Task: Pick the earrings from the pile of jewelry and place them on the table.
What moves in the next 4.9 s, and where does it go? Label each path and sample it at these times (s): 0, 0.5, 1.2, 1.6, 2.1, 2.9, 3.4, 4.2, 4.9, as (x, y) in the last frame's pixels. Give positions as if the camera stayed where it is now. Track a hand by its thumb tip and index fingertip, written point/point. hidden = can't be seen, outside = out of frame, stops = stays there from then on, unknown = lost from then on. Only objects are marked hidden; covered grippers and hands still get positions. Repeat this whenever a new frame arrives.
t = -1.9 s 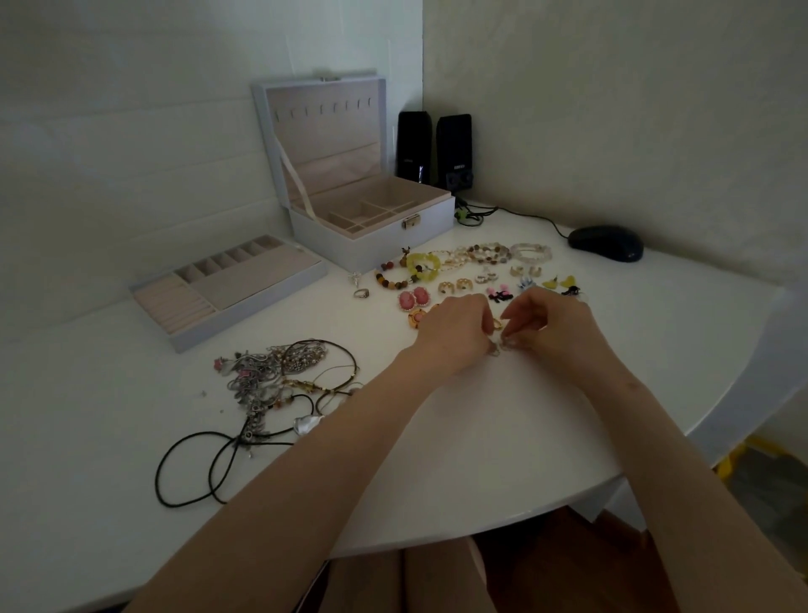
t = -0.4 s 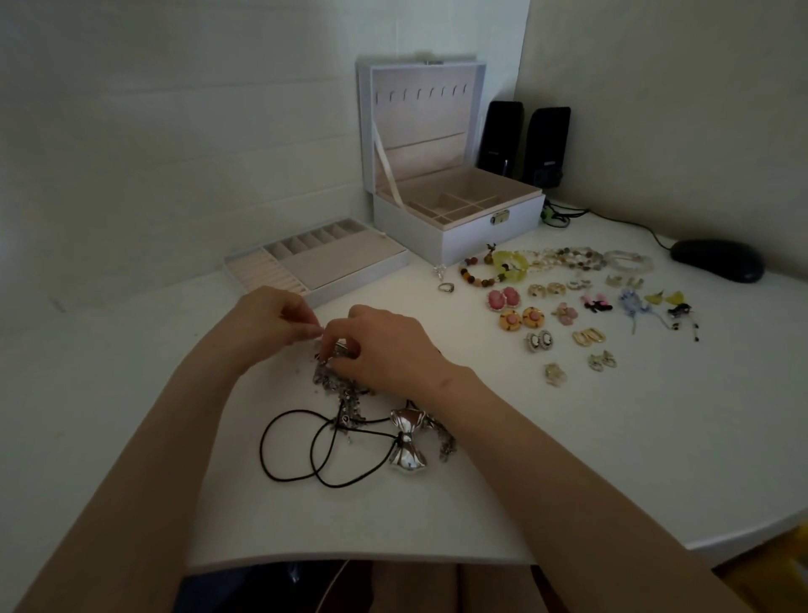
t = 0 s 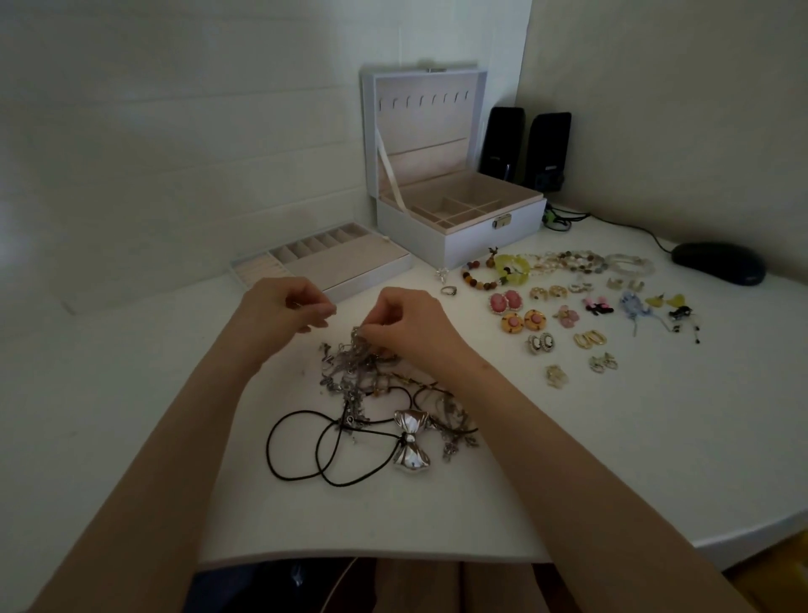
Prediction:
left hand: (331, 308)/(330, 311) (359, 334)/(363, 328) (346, 332)/(344, 324) (368, 362)/(361, 349) (337, 345)/(339, 341) (353, 343)/(346, 344) (352, 331)/(341, 328) (341, 299)/(348, 324) (350, 339)/(347, 329)
right hand: (360, 332)/(369, 332) (361, 320)/(366, 312) (435, 335)/(411, 330) (398, 350)/(400, 344) (424, 352)/(411, 357) (397, 321)/(400, 315) (390, 339)/(389, 314) (404, 323)/(381, 310) (381, 350)/(390, 345)

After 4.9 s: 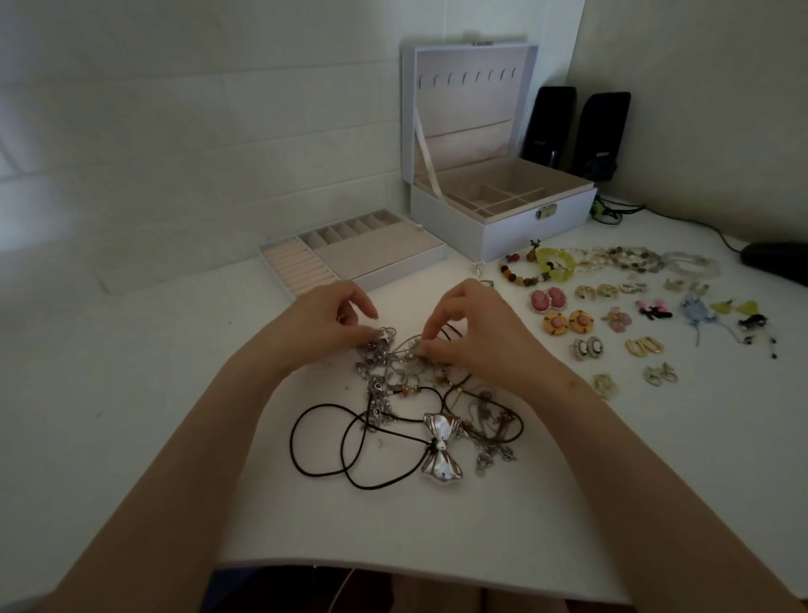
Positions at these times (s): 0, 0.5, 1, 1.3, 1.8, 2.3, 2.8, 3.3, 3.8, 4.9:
tangle of silver chains: (394, 361) (395, 343) (383, 348) stops
wide silver ring: hidden hidden (396, 372) (453, 319) (496, 303) stops
thin ring with gold ornament: (400, 383) (400, 383) (400, 383) (400, 383) (400, 383) (407, 381) (412, 361) (419, 297) (407, 299) (525, 311)
left hand: (378, 332)/(376, 321) (403, 320)/(397, 327) (355, 301)/(371, 290) (397, 329)/(391, 313) (399, 323)/(400, 314) (393, 320)/(393, 313) (394, 319)/(395, 312) (410, 321)/(415, 314) (409, 301)/(405, 296) (450, 308)/(447, 282)
right hand: (411, 346)/(421, 341) (417, 314)/(419, 312) (386, 366)/(395, 365) (445, 314)/(455, 319) (498, 295)/(495, 294) (417, 370)/(399, 376) (413, 361)/(412, 355) (431, 313)/(434, 308) (431, 313)/(426, 306) (522, 314)/(526, 312)

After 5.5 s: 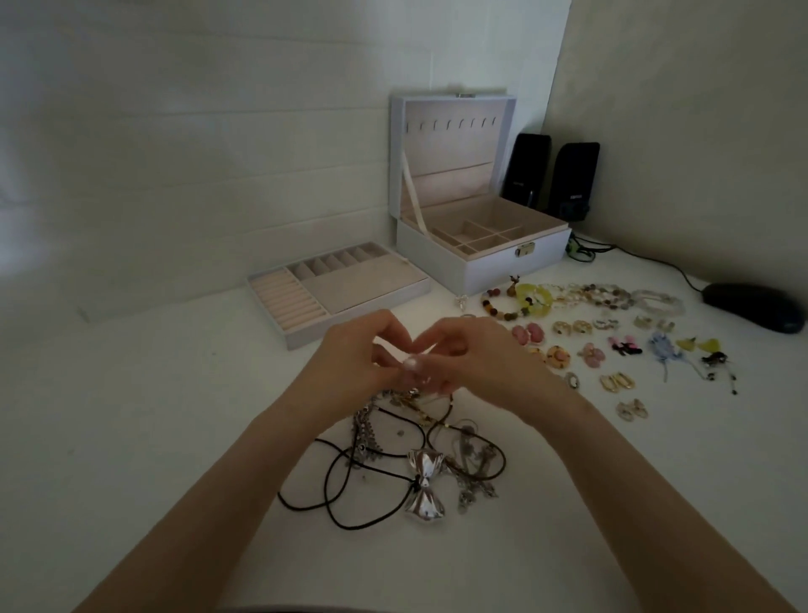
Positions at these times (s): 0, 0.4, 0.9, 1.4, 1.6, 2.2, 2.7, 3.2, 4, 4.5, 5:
tangle of silver chains: (381, 404) (381, 404) (381, 404) (381, 404) (381, 404) (400, 395) (381, 395) (368, 389) (366, 388) (358, 390) (374, 389)
dangling silver earring: hidden (322, 370) (323, 376) (340, 353) (349, 363) hidden hidden hidden (314, 364) hidden hidden
left hand: (416, 378)/(409, 350) (333, 341)/(320, 336) (328, 363)/(323, 356) (337, 333)/(347, 331) (353, 345)/(357, 343) (391, 392)/(386, 379) (374, 389)/(368, 393) (347, 358)/(351, 355) (326, 338)/(324, 338) (325, 343)/(324, 347) (346, 401)/(338, 394)
right hand: (404, 360)/(409, 355) (412, 354)/(415, 360) (425, 360)/(422, 357) (419, 372)/(415, 369) (412, 379)/(413, 377) (421, 411)/(414, 397) (394, 432)/(396, 427) (400, 374)/(405, 368) (400, 367)/(403, 371) (351, 359)/(362, 361) (368, 357)/(380, 359)

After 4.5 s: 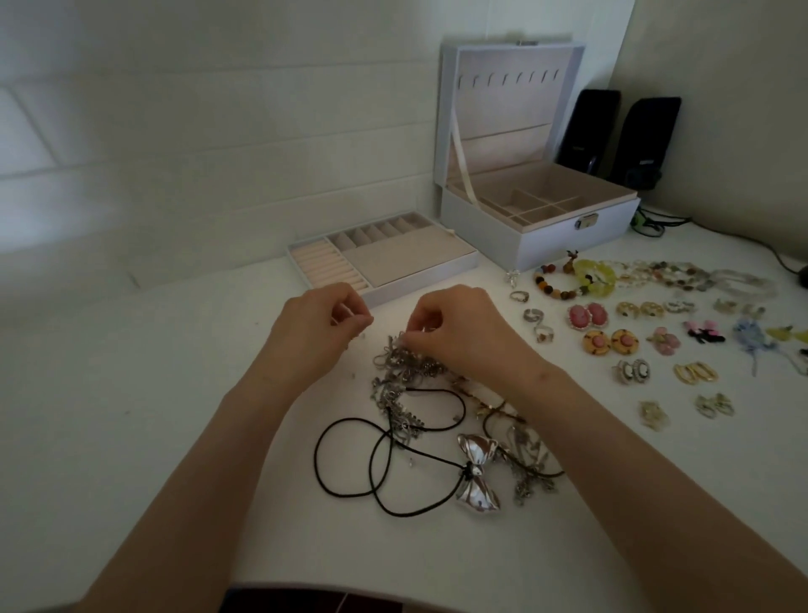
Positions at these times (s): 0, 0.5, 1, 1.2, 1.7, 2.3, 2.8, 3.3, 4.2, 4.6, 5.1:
dangling silver earring: hidden hidden hidden hidden (385, 334) (426, 335) (534, 370) (772, 471) (768, 416) (765, 407) (753, 388)
dangling silver earring: hidden hidden hidden hidden (398, 329) (455, 325) (574, 377) outside outside outside (802, 396)
left hand: (369, 317)/(368, 321) (390, 379)/(383, 371) (402, 368)/(392, 359) (392, 351)/(383, 346) (397, 310)/(396, 314) (428, 319)/(433, 313) (549, 349)/(539, 346) (802, 457)/(783, 449) (781, 393)/(765, 383) (778, 388)/(764, 377) (761, 363)/(737, 344)
right hand: (396, 334)/(407, 337) (414, 334)/(426, 336) (408, 343)/(399, 334) (392, 349)/(384, 336) (392, 325)/(389, 303) (448, 317)/(435, 301) (548, 363)/(566, 354) (792, 468)/(806, 459) (790, 407)/(797, 398) (781, 394)/(777, 385) (771, 370)/(760, 356)

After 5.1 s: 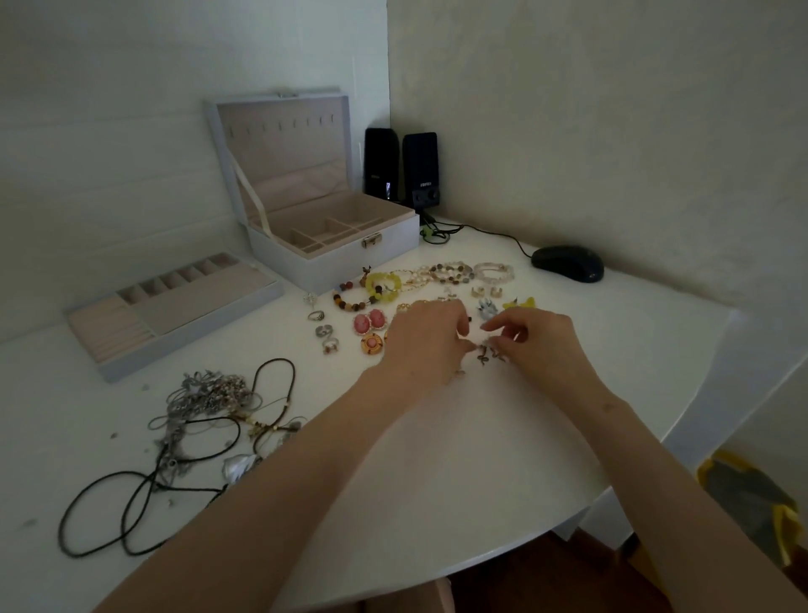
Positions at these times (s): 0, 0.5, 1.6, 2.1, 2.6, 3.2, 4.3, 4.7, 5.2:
tangle of silver chains: (205, 397) hidden (211, 374) (205, 397) (213, 400) (212, 404) (209, 407) (193, 403) (196, 389)
dangling silver earring: (497, 353) (481, 355) hidden hidden hidden hidden hidden hidden hidden
small star earring: hidden hidden hidden (209, 371) hidden hidden (216, 347) stops
left hand: (476, 334)/(465, 323) (282, 390)/(271, 381) (184, 362)/(169, 361) (161, 376)/(172, 368) (155, 380)/(183, 375) (155, 363)/(155, 360) (176, 380)/(173, 375) (163, 354)/(172, 355) (171, 371)/(176, 364)
right hand: (490, 337)/(483, 328) (297, 371)/(295, 370) (236, 356)/(245, 353) (239, 400)/(215, 396) (232, 373)/(211, 373) (238, 370)/(209, 371) (226, 334)/(209, 331) (221, 407)/(215, 395) (240, 363)/(210, 340)

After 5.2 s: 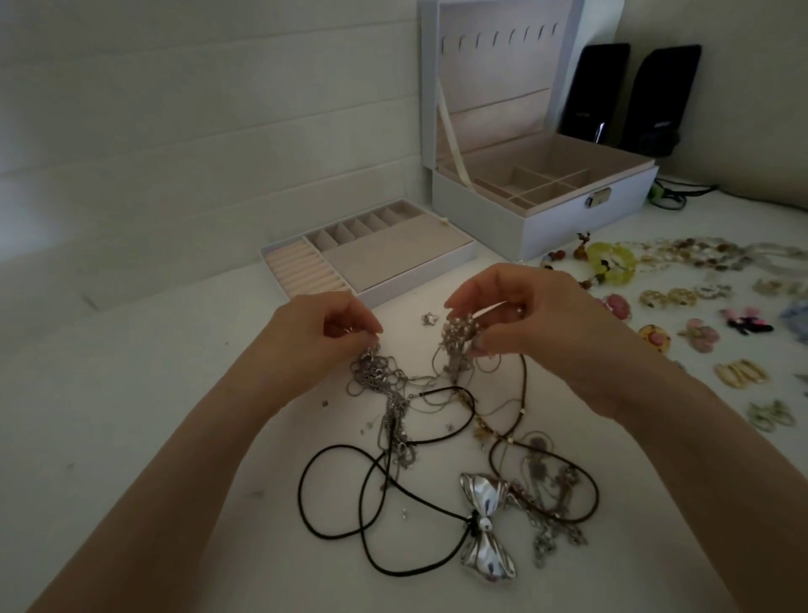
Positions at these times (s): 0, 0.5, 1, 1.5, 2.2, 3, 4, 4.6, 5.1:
tangle of silver chains: (410, 367) (420, 375) (411, 362) (407, 367) (406, 369) (412, 359) (404, 394) (395, 370) (395, 370)
silver bow pendant on black cord: (485, 525) (485, 525) (485, 525) (485, 525) (485, 525) (485, 525) (485, 525) (483, 509) (427, 467)
left hand: (376, 337)/(385, 330) (385, 381)/(384, 367) (357, 341)/(360, 334) (364, 333)/(362, 333) (366, 345)/(383, 334) (420, 320)/(426, 325) (449, 369)/(416, 361) (489, 568)/(511, 504) (459, 496)/(462, 436)
right hand: (470, 345)/(447, 313) (451, 318)/(450, 301) (460, 311)/(455, 302) (457, 345)/(444, 312) (470, 345)/(438, 333) (443, 324)/(439, 308) (443, 402)/(461, 400) (503, 431)/(498, 424) (437, 492)/(442, 454)

